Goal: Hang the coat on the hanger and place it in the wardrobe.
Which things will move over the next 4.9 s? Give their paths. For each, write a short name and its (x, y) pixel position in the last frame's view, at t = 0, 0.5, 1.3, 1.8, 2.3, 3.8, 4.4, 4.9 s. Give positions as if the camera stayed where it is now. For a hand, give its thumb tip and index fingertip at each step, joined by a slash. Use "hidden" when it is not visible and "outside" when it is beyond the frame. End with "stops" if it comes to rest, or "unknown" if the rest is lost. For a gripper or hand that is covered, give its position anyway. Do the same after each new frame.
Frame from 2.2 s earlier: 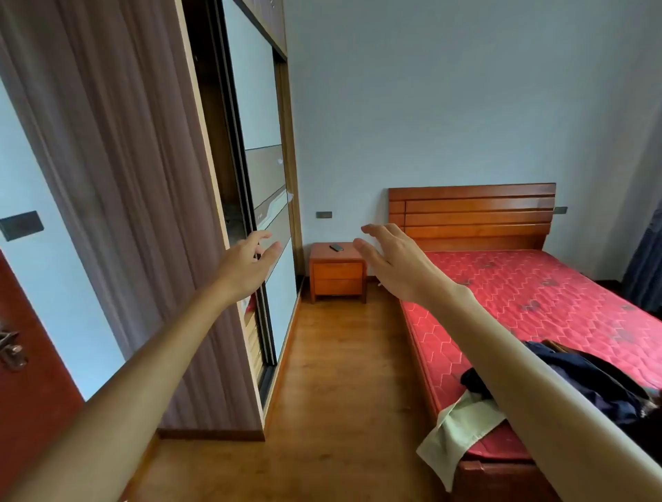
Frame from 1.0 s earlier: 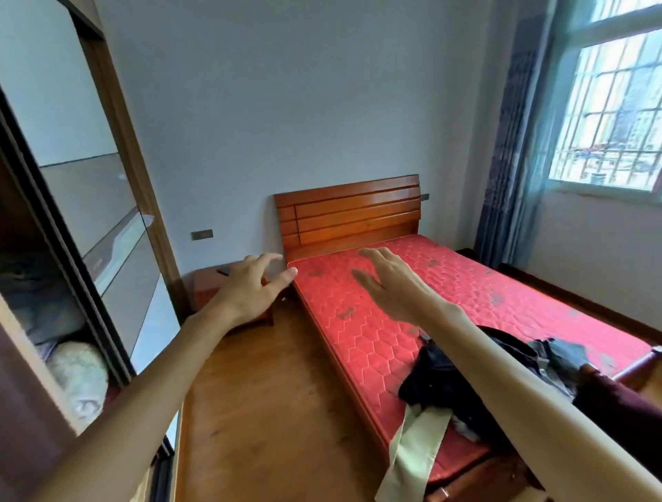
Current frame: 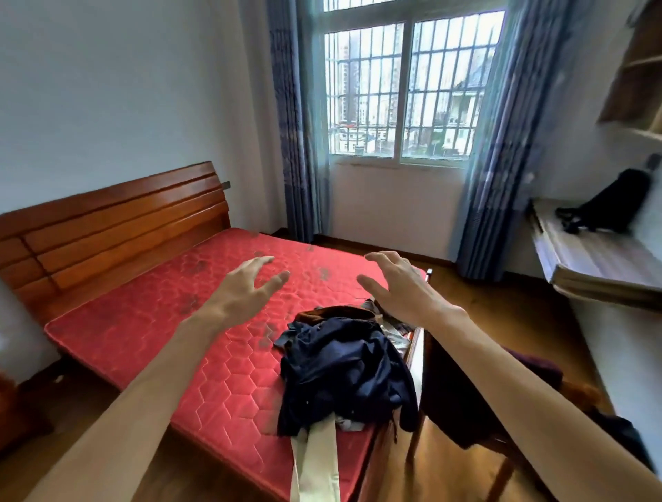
maroon hooded coat: (471, 398) (471, 398) (471, 398) (501, 341) (471, 300) (419, 249) (327, 275) (247, 318)
left hand: (288, 272)/(273, 253) (391, 266)/(382, 250) (482, 340)/(472, 335) (495, 326)/(504, 325) (452, 257)/(463, 251) (336, 161)/(353, 185) (317, 209)/(278, 165) (193, 190)/(163, 160)
right hand: (360, 277)/(367, 253) (449, 274)/(460, 261) (523, 354)/(536, 353) (505, 354)/(507, 349) (462, 334)/(464, 296) (391, 178)/(404, 196) (258, 142)/(286, 164) (221, 239)/(232, 220)

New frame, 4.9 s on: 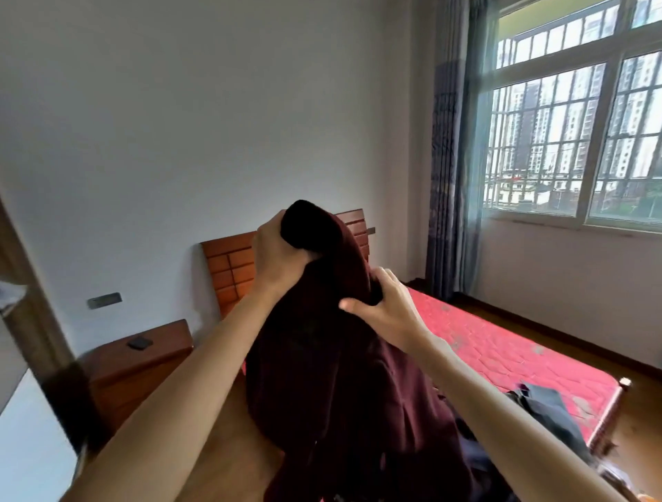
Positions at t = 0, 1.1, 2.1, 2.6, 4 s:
maroon hooded coat: (346, 383) (192, 497) outside outside (105, 456)
left hand: (326, 250)/(308, 224) (195, 435)/(178, 429) (17, 420)/(28, 491) (221, 468)/(112, 428) outside
right hand: (339, 298)/(355, 280) (165, 315)/(188, 356) (186, 366)/(188, 381) (97, 397)/(107, 416) (19, 332)/(34, 373)

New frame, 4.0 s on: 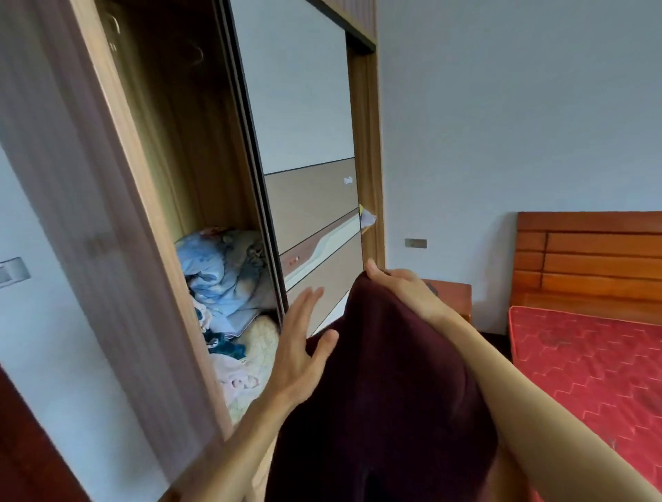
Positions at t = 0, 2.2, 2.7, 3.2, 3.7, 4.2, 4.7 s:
maroon hooded coat: (388, 398) (271, 273) (277, 233) (263, 246) (248, 252) (260, 246) (273, 236)
white and beige sliding wardrobe door with sticker: (310, 202) (310, 202) (310, 202) (310, 202) (315, 196) (322, 185) (322, 185)
white and beige sliding wardrobe door: hidden hidden hidden hidden (257, 170) (257, 170) (283, 166)
left hand: (337, 326)/(319, 287) (218, 220)/(231, 234) (196, 213)/(201, 226) (230, 248)/(216, 233) (191, 242)/(193, 242) (194, 225)/(194, 218) (204, 216)/(210, 207)
right hand: (367, 261)/(366, 297) (283, 255)/(290, 261) (266, 192)/(276, 206) (237, 181)/(255, 194) (244, 191)/(256, 201) (258, 191)/(271, 200) (270, 191)/(271, 186)

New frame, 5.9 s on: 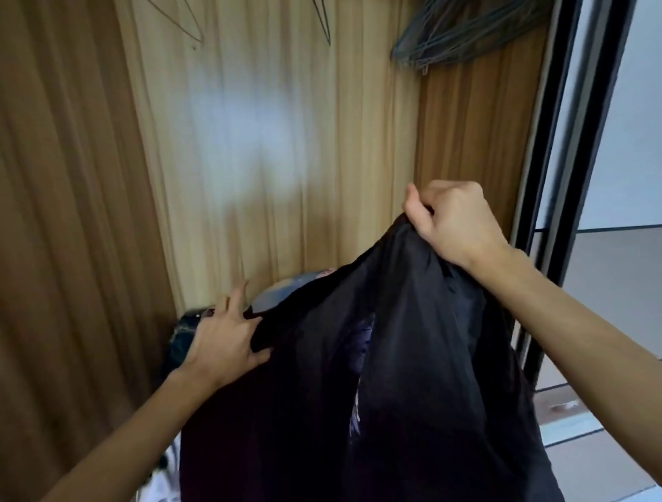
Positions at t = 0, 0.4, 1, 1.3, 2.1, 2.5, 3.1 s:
maroon hooded coat: (362, 388) (279, 318) (130, 264) (122, 253) (104, 268) (100, 307) (115, 496)
pink wire hanger: (182, 19) (182, 19) (182, 19) outside outside (205, 173) (345, 336)
left hand: (274, 360)/(264, 325) (138, 224)/(139, 208) (156, 188)/(146, 187) (135, 187)/(134, 190) (103, 185)/(102, 177) (101, 208)/(97, 203) (131, 330)/(116, 324)
right hand: (410, 184)/(435, 223) (343, 135)/(371, 173) outside/(145, 10) outside outside (104, 114)/(128, 127) (337, 294)/(312, 306)

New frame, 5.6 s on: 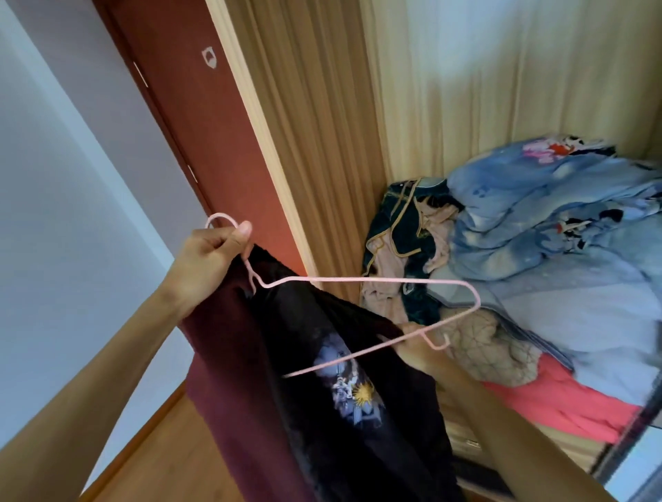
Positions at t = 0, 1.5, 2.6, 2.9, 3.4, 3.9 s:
maroon hooded coat: (316, 398) (373, 386) (399, 294) (490, 206) (442, 64) (364, 18)
pink wire hanger: (346, 305) (328, 314) (348, 137) (441, 25) outside outside
left hand: (249, 221)/(241, 263) (311, 297)/(262, 283) (371, 142)/(365, 135) (413, 51)/(388, 37) outside outside
right hand: (378, 343)/(390, 343) (416, 276)/(428, 254) (459, 272)/(468, 256) (571, 106)/(558, 111) outside outside

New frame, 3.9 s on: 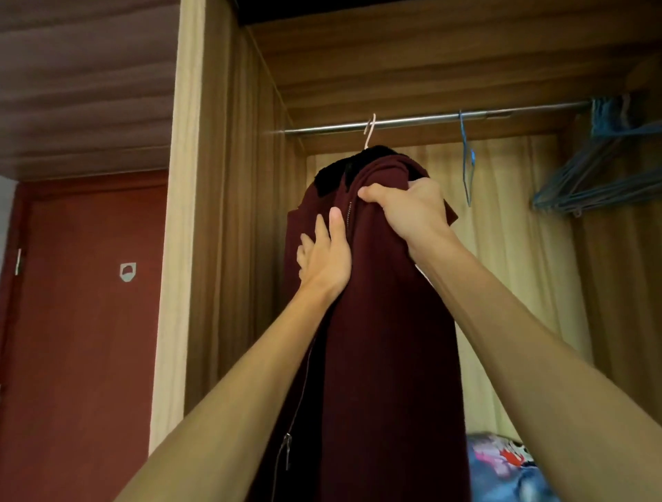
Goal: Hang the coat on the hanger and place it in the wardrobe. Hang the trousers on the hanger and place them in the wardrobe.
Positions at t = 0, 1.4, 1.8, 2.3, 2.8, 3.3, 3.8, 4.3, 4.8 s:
maroon hooded coat: (378, 336) (360, 269) (352, 284) (332, 316) (348, 337) (345, 360) (345, 360) hidden hidden
pink wire hanger: (368, 140) (342, 133) (335, 140) (332, 136) (332, 136) (332, 136) (332, 136) hidden hidden
left hand: (335, 209)/(323, 210) (339, 176)/(335, 169) (323, 203)/(325, 202) (300, 223)/(313, 232) (294, 231)/(289, 238) (268, 317)/(252, 308) outside unknown
right hand: (359, 184)/(368, 195) (340, 139)/(355, 156) (331, 167)/(339, 185) (321, 178)/(332, 184) (320, 228)/(332, 216) (314, 293)/(315, 281) outside unknown

